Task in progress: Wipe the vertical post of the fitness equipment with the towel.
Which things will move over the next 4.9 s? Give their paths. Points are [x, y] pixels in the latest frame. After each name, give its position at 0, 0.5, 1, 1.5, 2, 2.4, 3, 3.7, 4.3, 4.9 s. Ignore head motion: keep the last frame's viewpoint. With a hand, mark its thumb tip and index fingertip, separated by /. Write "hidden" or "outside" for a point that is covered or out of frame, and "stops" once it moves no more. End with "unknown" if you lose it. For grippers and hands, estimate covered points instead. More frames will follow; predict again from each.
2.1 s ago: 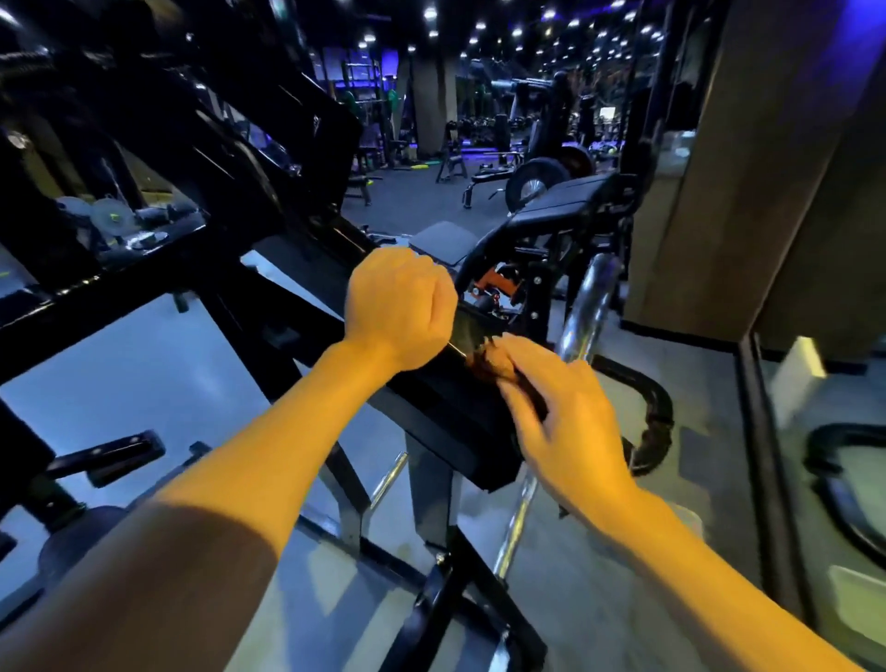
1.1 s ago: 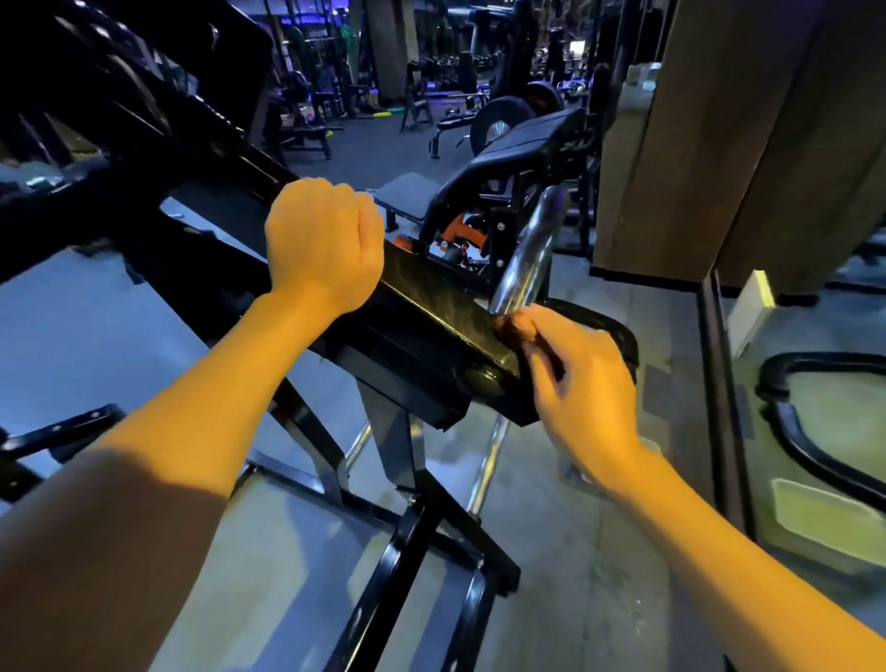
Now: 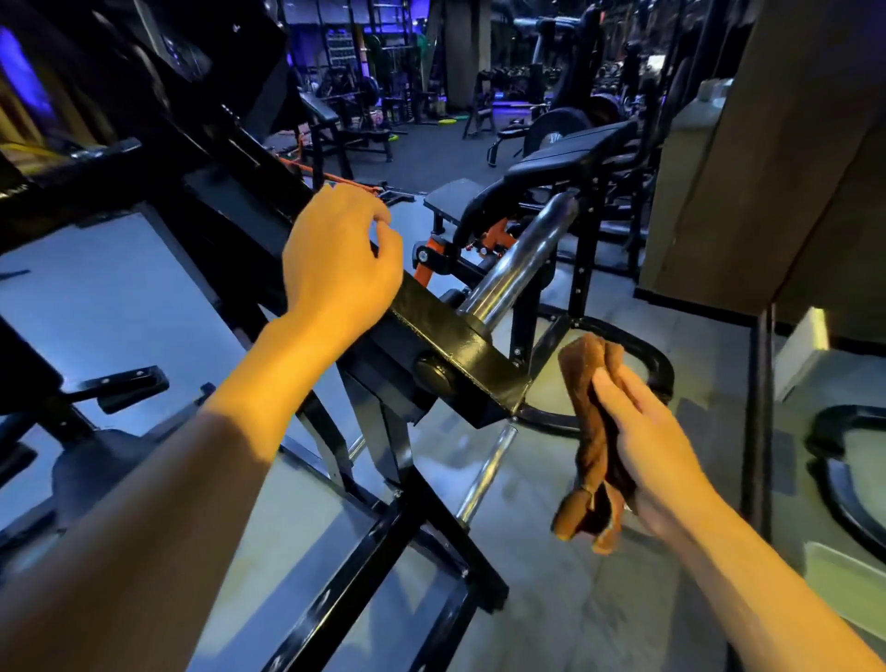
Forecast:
brown towel: [592, 436] [580, 361] [484, 376] [519, 341] [455, 332] [461, 331] [498, 353] [485, 340] [459, 333] [407, 304]
left hand: [379, 219]/[382, 238] [580, 375]/[558, 393] [502, 386]/[484, 395] [313, 206]/[319, 227] [335, 184]/[307, 224] stops
right hand: [595, 369]/[584, 346] [616, 304]/[555, 297] [487, 423]/[488, 320] [506, 351]/[504, 334] [449, 339]/[457, 300] [460, 349]/[460, 312] [495, 359]/[494, 329] [482, 346]/[483, 317] [457, 352]/[454, 318] [408, 331]/[404, 286]

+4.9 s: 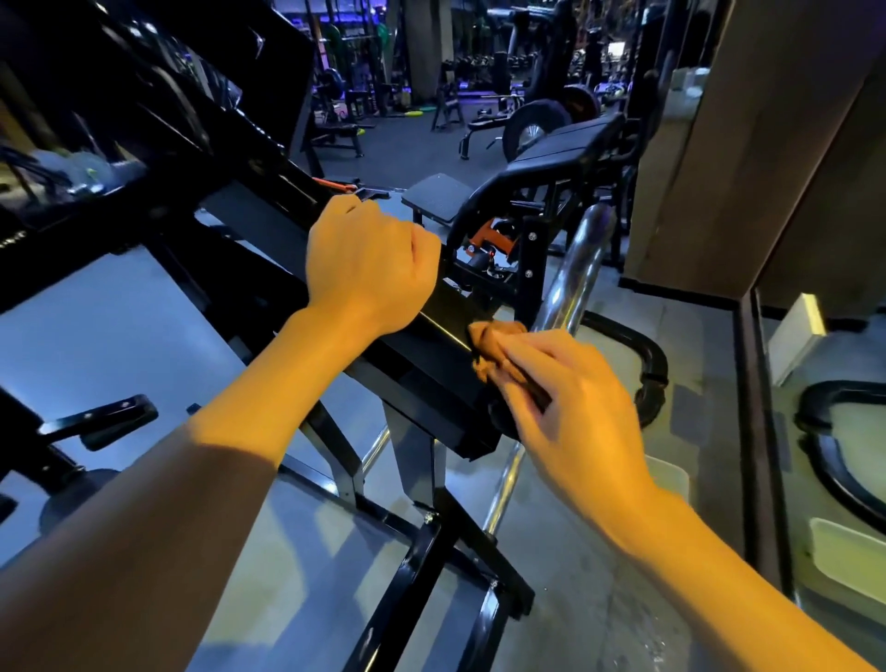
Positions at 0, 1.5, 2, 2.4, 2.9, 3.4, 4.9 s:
brown towel: [498, 351] [463, 304] [404, 253] [358, 241] [355, 244] [300, 185] [249, 469]
left hand: [402, 217]/[386, 268] [262, 103]/[248, 106] [237, 99]/[245, 79] [236, 99]/[248, 79] [233, 101]/[248, 91] [234, 101]/[241, 113] [223, 468]/[245, 487]
right hand: [503, 380]/[494, 332] [465, 320]/[455, 290] [403, 263]/[395, 249] [361, 256]/[363, 248] [357, 263]/[353, 242] [300, 195]/[302, 191] [247, 444]/[241, 417]

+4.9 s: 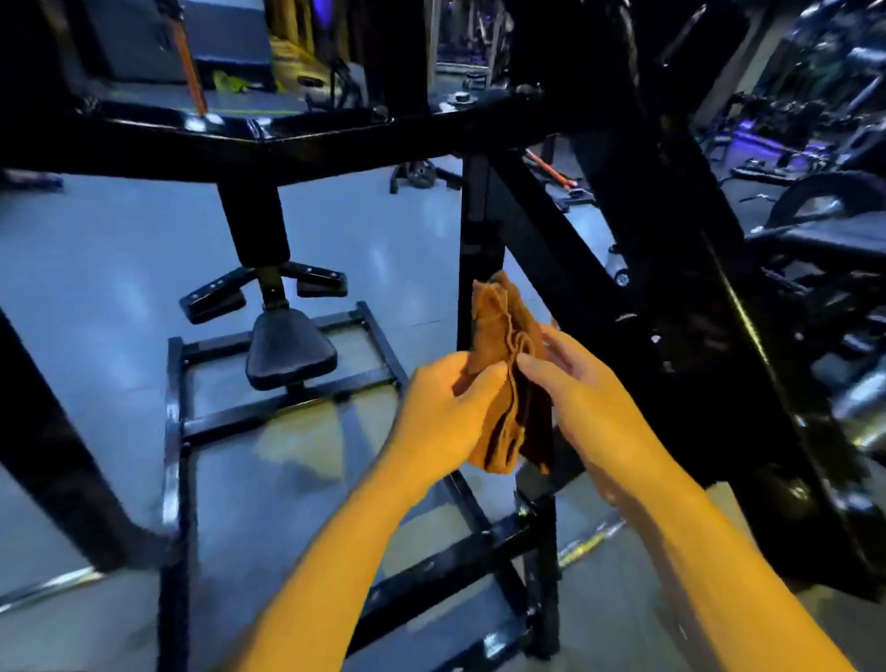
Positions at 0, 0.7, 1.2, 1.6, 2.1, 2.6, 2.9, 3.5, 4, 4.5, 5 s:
brown towel: [507, 374] [488, 395] [449, 391] [454, 400] [483, 374] [450, 443] [456, 431] [458, 434] [459, 425] [488, 434] [506, 454]
left hand: [496, 361]/[498, 386] [426, 384]/[440, 371] [450, 343]/[458, 334] [428, 340]/[431, 341] [400, 448]/[386, 418] [435, 355]/[445, 362] [418, 380]/[425, 377] [408, 420]/[421, 405] [442, 364]/[458, 399] [472, 367]/[482, 362] [507, 385]/[514, 376]
right hand: [519, 354]/[512, 330] [537, 345]/[516, 364] [494, 406]/[495, 376] [507, 372]/[486, 369] [526, 312]/[487, 307] [508, 381]/[472, 399] [509, 387]/[511, 382] [496, 416]/[505, 408] [482, 390]/[484, 381] [492, 397]/[485, 379] [511, 404]/[505, 387]

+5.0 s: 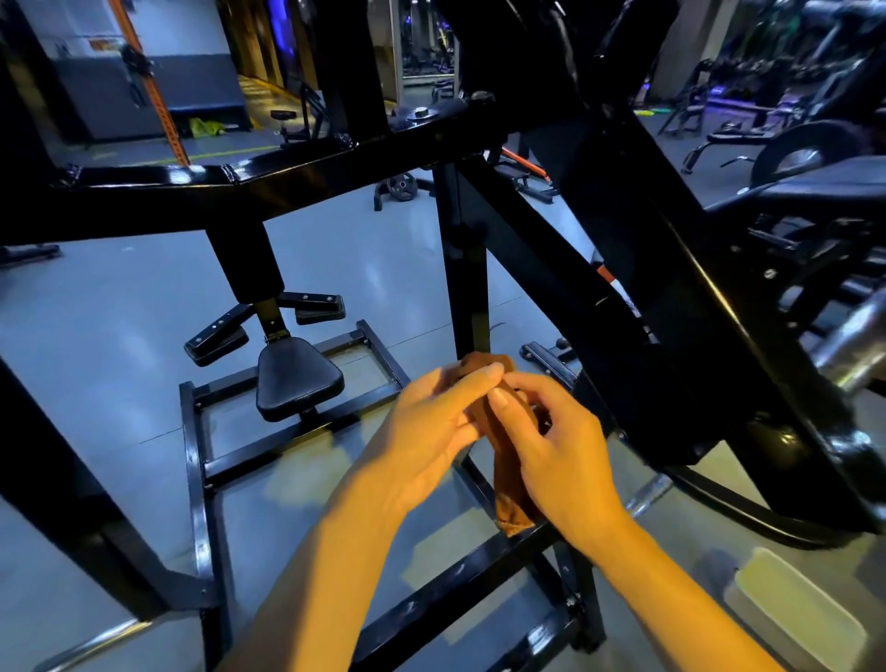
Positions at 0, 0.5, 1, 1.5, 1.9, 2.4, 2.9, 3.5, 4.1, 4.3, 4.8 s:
brown towel: [504, 443] [597, 428] outside [847, 441] [837, 446] [796, 454] [798, 465] [696, 309] [637, 183] [638, 163] [640, 139]
left hand: [496, 377]/[503, 369] [604, 374]/[599, 340] [854, 303]/[825, 284] [752, 231]/[709, 275] [736, 237]/[694, 275] [746, 234]/[703, 274] [753, 236]/[705, 277] [630, 124]/[627, 125] [623, 21]/[614, 52] [623, 25]/[619, 49] outside
right hand: [500, 394]/[493, 380] [590, 406]/[581, 423] outside [853, 471]/outside [847, 475]/[878, 408] [827, 465]/[818, 408] [848, 462]/[796, 409] [731, 305]/[709, 267] [679, 178]/[660, 147] [676, 168]/[651, 137] [641, 150]/[646, 118]

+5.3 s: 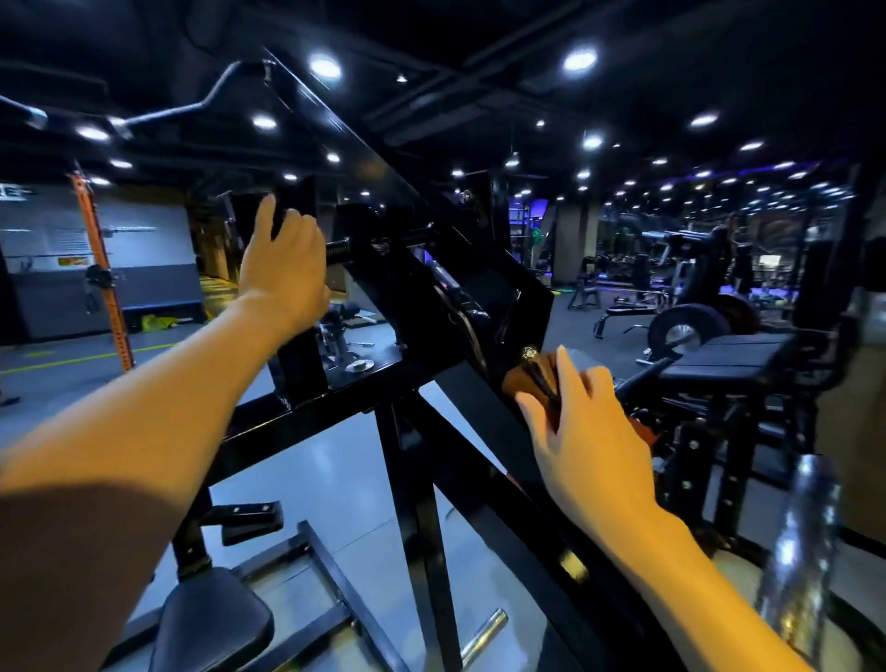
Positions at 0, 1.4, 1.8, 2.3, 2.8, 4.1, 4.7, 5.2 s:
brown towel: [534, 384] [504, 373] [517, 376] [486, 343] [501, 362] [465, 336] [444, 306] [448, 314]
left hand: [324, 284]/[304, 235] [318, 266]/[314, 269] [317, 268]/[312, 273] stops
right hand: [527, 396]/[564, 348] [497, 381]/[513, 337] [508, 386]/[524, 342] [481, 348]/[497, 308] [496, 377]/[503, 327] [464, 351]/[470, 303] [442, 314]/[449, 272] [445, 327]/[447, 284]

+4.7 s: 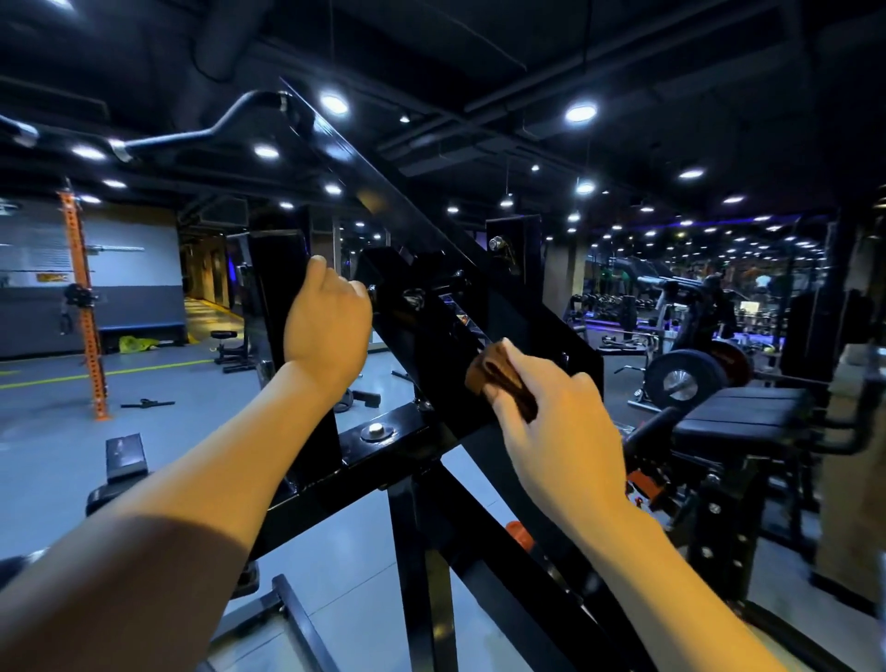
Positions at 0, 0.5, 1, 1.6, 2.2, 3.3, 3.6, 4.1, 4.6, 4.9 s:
brown towel: [497, 377] [502, 387] [480, 339] [489, 353] [463, 345] [451, 331] [439, 317] [443, 294] [410, 286] [411, 273]
right hand: [496, 388]/[504, 336] [499, 403]/[501, 350] [487, 352]/[491, 306] [493, 369]/[492, 319] [471, 359]/[462, 308] [454, 345]/[448, 298] [445, 329]/[443, 283] [447, 298]/[452, 261] [415, 294]/[416, 251] [418, 282]/[418, 243]

